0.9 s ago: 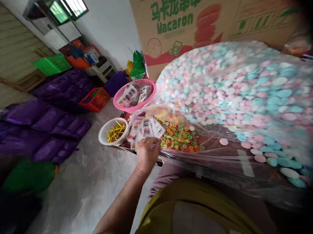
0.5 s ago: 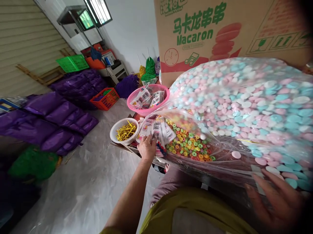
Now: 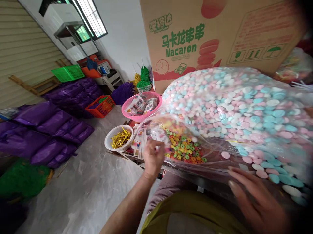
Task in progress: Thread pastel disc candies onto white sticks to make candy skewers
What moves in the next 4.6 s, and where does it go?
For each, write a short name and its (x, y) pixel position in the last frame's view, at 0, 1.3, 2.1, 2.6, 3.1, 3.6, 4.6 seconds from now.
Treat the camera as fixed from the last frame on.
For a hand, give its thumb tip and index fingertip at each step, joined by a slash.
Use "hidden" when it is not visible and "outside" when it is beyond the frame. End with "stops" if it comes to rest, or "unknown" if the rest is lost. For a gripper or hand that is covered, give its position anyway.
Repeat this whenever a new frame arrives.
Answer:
pink, white and green candy skewer: hidden outside (292, 190) (284, 197) (274, 205) (254, 194) (241, 180)
clear printed candy wrapper: (156, 148) (258, 169) (240, 174) (246, 187) (246, 200) (245, 194) (230, 176)
left hand: (164, 145)/(164, 146) (245, 168)/(255, 167) (229, 172)/(232, 170) (243, 187)/(240, 193) (262, 228)/(253, 199) (264, 220)/(255, 173) (226, 178)/(217, 167)
right hand: (229, 182)/(225, 167) outside outside outside outside (294, 203)/(269, 199) (278, 196)/(271, 201)

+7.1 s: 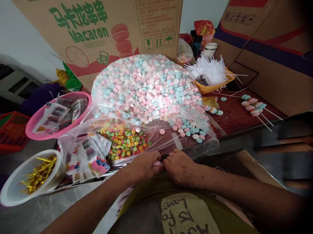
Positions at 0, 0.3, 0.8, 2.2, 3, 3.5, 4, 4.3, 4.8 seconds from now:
pink, white and green candy skewer: (157, 164) (160, 152) (158, 155) (139, 143) (173, 136) hidden hidden hidden hidden
clear printed candy wrapper: (157, 164) (159, 153) (157, 157) (139, 141) (173, 134) hidden hidden hidden hidden
clear printed candy wrapper: hidden hidden hidden hidden hidden (82, 154) (130, 142) (157, 144) (173, 147)
left hand: (162, 168)/(160, 168) (164, 154)/(165, 159) unknown
right hand: (167, 169)/(166, 172) (186, 140)/(186, 145) (165, 155)/(170, 166) (146, 151)/(148, 157) (169, 156)/(171, 159) unknown

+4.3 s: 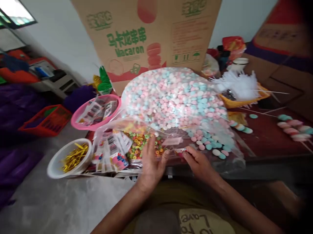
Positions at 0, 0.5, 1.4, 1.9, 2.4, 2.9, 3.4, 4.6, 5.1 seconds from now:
blue, white and orange candy skewer: (241, 127) (241, 127) (251, 115) (213, 140) (211, 142) (205, 142) (202, 141) (175, 173) (175, 172)
clear printed candy wrapper: (177, 151) (194, 157) (191, 145) (188, 147) (191, 150) (191, 149) (188, 148) (178, 172) (180, 165)
left hand: (171, 153)/(167, 142) (194, 158)/(190, 161) (181, 149)/(186, 148) (179, 150)/(182, 147) (182, 153)/(185, 150) (181, 152)/(185, 154) (178, 154)/(183, 149) (206, 164)/(196, 156) (180, 155)/(183, 166)
right hand: (180, 154)/(181, 160) (197, 152)/(195, 157) (290, 101)/(284, 103) (267, 126)/(258, 127) (246, 123)/(244, 129) (232, 123)/(231, 130) (225, 124)/(227, 131) (192, 151)/(194, 157) (188, 146)/(190, 153)

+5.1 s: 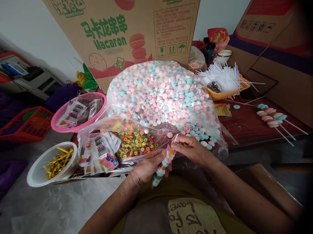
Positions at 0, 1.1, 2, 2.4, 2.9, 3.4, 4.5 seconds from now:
blue, white and orange candy skewer: (163, 166) (153, 156) (126, 167) (130, 167) (134, 167) (145, 162) (147, 163)
clear printed candy wrapper: (166, 160) (155, 153) (127, 162) (132, 162) (134, 161) (145, 156) (148, 158)
gold twist tie: hidden hidden (154, 138) (160, 139) (157, 137) stops
left hand: (166, 150)/(169, 161) (160, 154)/(160, 163) (132, 156)/(132, 158) (136, 152)/(136, 155) (137, 152)/(137, 152) (147, 146)/(146, 145) (149, 151)/(151, 159)
right hand: (173, 141)/(175, 147) (170, 147)/(166, 146) (152, 144)/(153, 148) (160, 141)/(159, 144) (155, 143)/(157, 145) (155, 151)/(155, 154) (151, 153)/(153, 154)

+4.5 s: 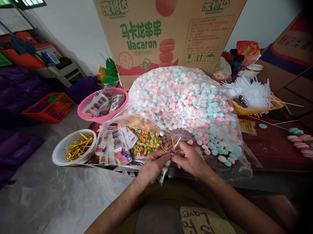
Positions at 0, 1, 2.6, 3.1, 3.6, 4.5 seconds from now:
blue, white and orange candy skewer: (165, 166) (147, 148) (170, 140) hidden hidden hidden
clear printed candy wrapper: (167, 161) (149, 152) (171, 143) hidden hidden hidden
clear printed candy wrapper: hidden hidden hidden (111, 141) (112, 141) (167, 154)
left hand: (170, 154)/(170, 162) (111, 130)/(141, 128) (183, 166)/(184, 170) (119, 149)/(115, 145) (117, 145)/(111, 143) (163, 152)/(162, 157)
right hand: (170, 157)/(172, 158) (159, 163)/(161, 169) (168, 146)/(168, 148) unknown

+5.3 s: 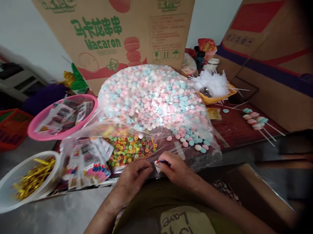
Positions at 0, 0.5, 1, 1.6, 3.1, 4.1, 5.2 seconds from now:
teal and pink candy skewer: (255, 116) (264, 110) (297, 104) (179, 122) (180, 147) (163, 161) (139, 190)
clear printed candy wrapper: (157, 166) (159, 152) (161, 154) (161, 154) (156, 159) (160, 162) (155, 167)
left hand: (152, 171)/(151, 172) (154, 160)/(152, 158) (157, 158)/(148, 158) (154, 161)/(152, 165) (143, 164)/(148, 167) (165, 173)/(166, 165) (155, 168)/(157, 177)
right hand: (159, 164)/(160, 170) (249, 120)/(244, 127) (266, 124)/(265, 129) (172, 151)/(165, 149) (211, 139)/(196, 138) (186, 154)/(180, 157) (167, 145)/(169, 151)

